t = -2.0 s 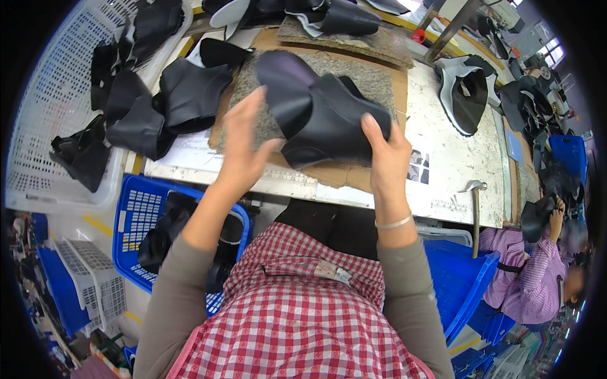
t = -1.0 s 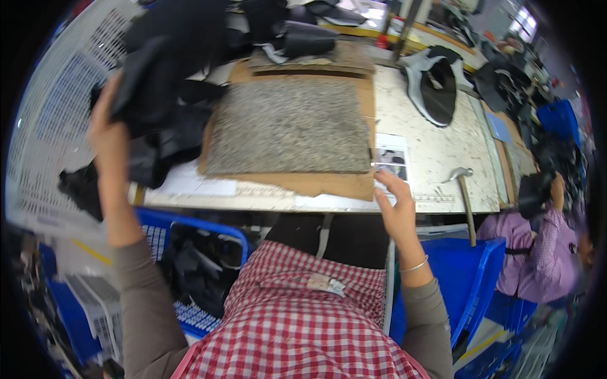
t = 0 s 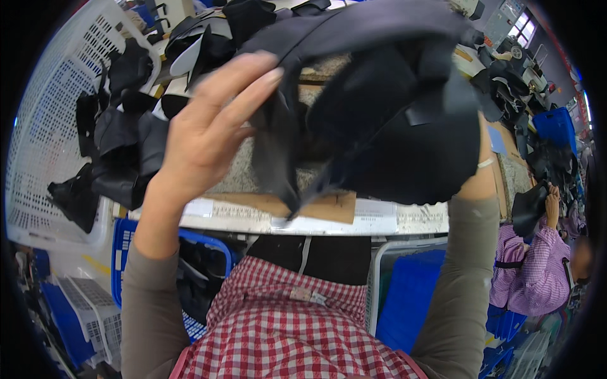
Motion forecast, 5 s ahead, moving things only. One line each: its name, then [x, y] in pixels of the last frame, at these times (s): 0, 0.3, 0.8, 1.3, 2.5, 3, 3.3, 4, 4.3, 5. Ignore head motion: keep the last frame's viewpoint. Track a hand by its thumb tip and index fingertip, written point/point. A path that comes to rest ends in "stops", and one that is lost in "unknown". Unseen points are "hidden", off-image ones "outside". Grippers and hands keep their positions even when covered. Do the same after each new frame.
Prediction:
black leather shoe upper: [370, 109] [327, 171] [326, 166] [286, 181] [302, 221] [305, 232] [305, 222] [314, 206] [317, 198] [302, 184]
left hand: [242, 125]/[268, 78] [277, 196]/[304, 178] [269, 141]/[280, 132] [251, 221]/[260, 206] [263, 248]/[262, 247] [265, 270]/[270, 255] [264, 263]/[275, 249] [250, 245]/[267, 219] [258, 205]/[290, 161] [319, 243]/[348, 238]
right hand: [432, 86]/[418, 75] [357, 139]/[348, 140] [327, 277]/[319, 256] [335, 220]/[302, 223] [314, 238]/[310, 234] [316, 255]/[315, 251] [325, 259]/[307, 248] [299, 235]/[304, 232] [282, 215]/[292, 207] [332, 218]/[320, 191]

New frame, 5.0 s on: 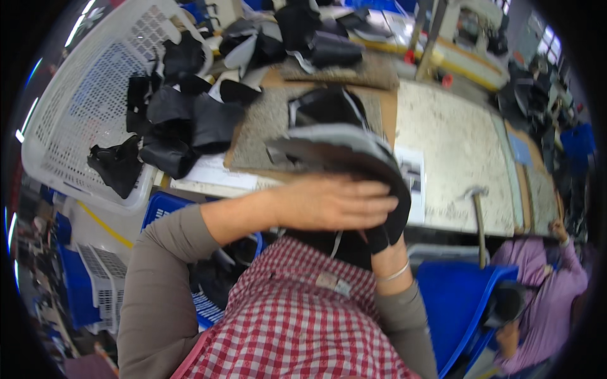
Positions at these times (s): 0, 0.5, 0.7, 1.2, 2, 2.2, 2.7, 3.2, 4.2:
black leather shoe upper: [341, 156] [331, 160] [327, 157] [332, 151] [320, 157] [315, 149] [320, 164] [314, 230] [333, 256]
left hand: [351, 217]/[378, 214] [330, 231]/[337, 217] [324, 219]/[332, 212] [314, 201]/[324, 200] [324, 211]/[332, 191] [330, 226]/[350, 217] [304, 184]/[319, 184] [214, 163]/[227, 168] [299, 259]/[314, 242]
right hand: [365, 197]/[355, 173] [368, 187]/[354, 180] [359, 185]/[346, 180] [359, 163]/[352, 164] [369, 163]/[357, 159] [363, 154]/[345, 155] [344, 177]/[343, 170] [340, 232]/[350, 221] [333, 286]/[334, 284]

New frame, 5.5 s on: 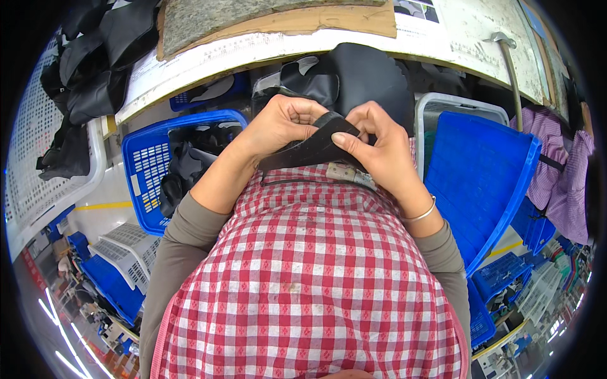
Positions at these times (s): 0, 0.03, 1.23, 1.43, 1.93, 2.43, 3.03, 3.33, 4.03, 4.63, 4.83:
black leather shoe upper: [334, 109] [335, 110] [338, 105] [336, 109] [339, 105] [335, 159] [335, 149] [335, 146] [334, 145] [334, 142] [322, 143]
left hand: [322, 133]/[334, 121] [323, 133]/[335, 121] [319, 127]/[333, 124] [329, 122]/[335, 124] [322, 126]/[320, 122] [298, 131]/[311, 110] [334, 121]/[342, 112] [327, 126]/[341, 118] [306, 114]/[318, 103] [296, 105]/[308, 92] [296, 129]/[294, 99]
right hand: [336, 138]/[349, 132] [336, 137]/[349, 132] [339, 132]/[353, 133] [339, 134]/[352, 136] [334, 134]/[335, 113] [353, 160]/[360, 155] [352, 141]/[358, 132] [347, 135]/[349, 128] [339, 146]/[337, 137] [338, 138]/[343, 128] [319, 142]/[335, 111]

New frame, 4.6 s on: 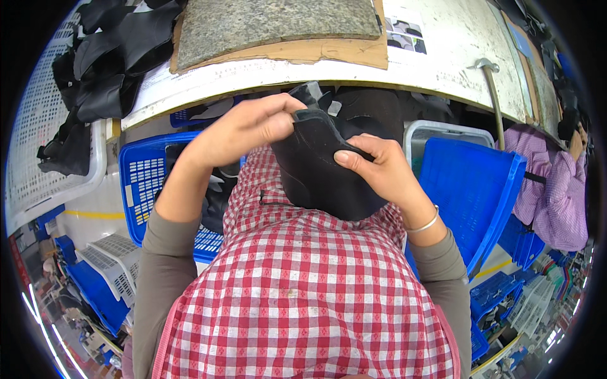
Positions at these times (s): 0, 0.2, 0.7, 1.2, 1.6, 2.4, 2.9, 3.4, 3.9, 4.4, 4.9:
black leather shoe upper: [329, 161] [319, 162] [313, 167] [319, 164] [321, 164] [324, 164] [324, 167] [317, 163] [314, 166] [322, 167] [324, 165]
left hand: [299, 126]/[309, 116] [297, 148]/[297, 122] [303, 149]/[301, 130] [310, 155]/[293, 132] [309, 153]/[286, 138] [312, 164]/[309, 147] [308, 156]/[309, 140] [298, 148]/[284, 135] [303, 156]/[300, 138] [320, 133]/[313, 129] [305, 142]/[302, 133]
right hand: [333, 159]/[337, 150] [317, 161]/[331, 134] [313, 158]/[332, 142] [326, 125]/[334, 131] [321, 120]/[328, 129] [326, 166]/[338, 155] [320, 160]/[336, 157] [317, 160]/[320, 147] [314, 163]/[319, 151] [312, 152]/[324, 148] [325, 148]/[328, 139]

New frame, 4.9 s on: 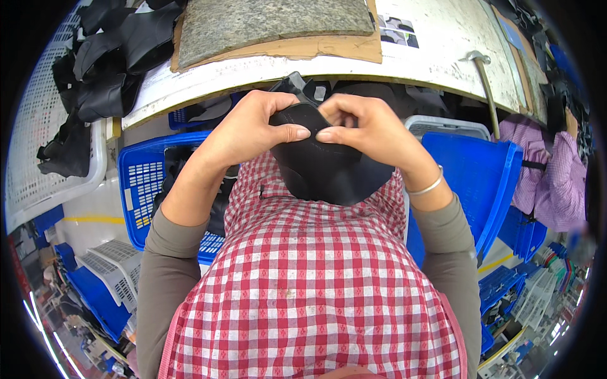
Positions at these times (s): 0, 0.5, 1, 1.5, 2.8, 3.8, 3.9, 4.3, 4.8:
black leather shoe upper: [324, 153] [327, 150] [316, 147] [208, 182] [281, 145] [283, 135] [283, 128] [283, 124] [290, 119]
left hand: [304, 132]/[302, 124] [302, 134]/[299, 123] [284, 121]/[285, 116] [171, 67]/[173, 97] [242, 97]/[244, 99] [242, 99]/[233, 101] [249, 99]/[243, 83] [283, 135]/[286, 120] [272, 160]/[277, 145]
right hand: [324, 137]/[328, 129] [370, 74]/[358, 91] [331, 104]/[331, 126] [311, 143]/[306, 90] [342, 172]/[342, 146] [340, 149]/[340, 127] [346, 139]/[349, 115] [360, 160]/[355, 144] [357, 177]/[346, 143]

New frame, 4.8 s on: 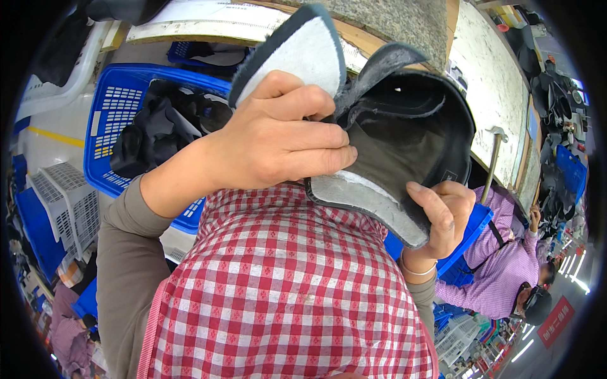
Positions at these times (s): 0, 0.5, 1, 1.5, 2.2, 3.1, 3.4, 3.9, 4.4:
black leather shoe upper: [365, 128] [355, 124] [358, 158] [356, 146] [349, 130] [344, 147] stops
left hand: [324, 161]/[342, 150] [340, 171]/[354, 162] [350, 181]/[413, 120] [344, 165]/[383, 133] [305, 158]/[318, 165] [345, 137]/[354, 133] [345, 136]/[353, 134] [343, 134]/[350, 133] [345, 143]/[346, 137]
right hand: [396, 211]/[412, 184] [384, 178]/[395, 170] [380, 182]/[384, 173] [363, 154]/[371, 149] [358, 147]/[362, 131] [365, 157]/[377, 145] [364, 152]/[378, 143] [362, 150]/[376, 140] [369, 148]/[388, 133]

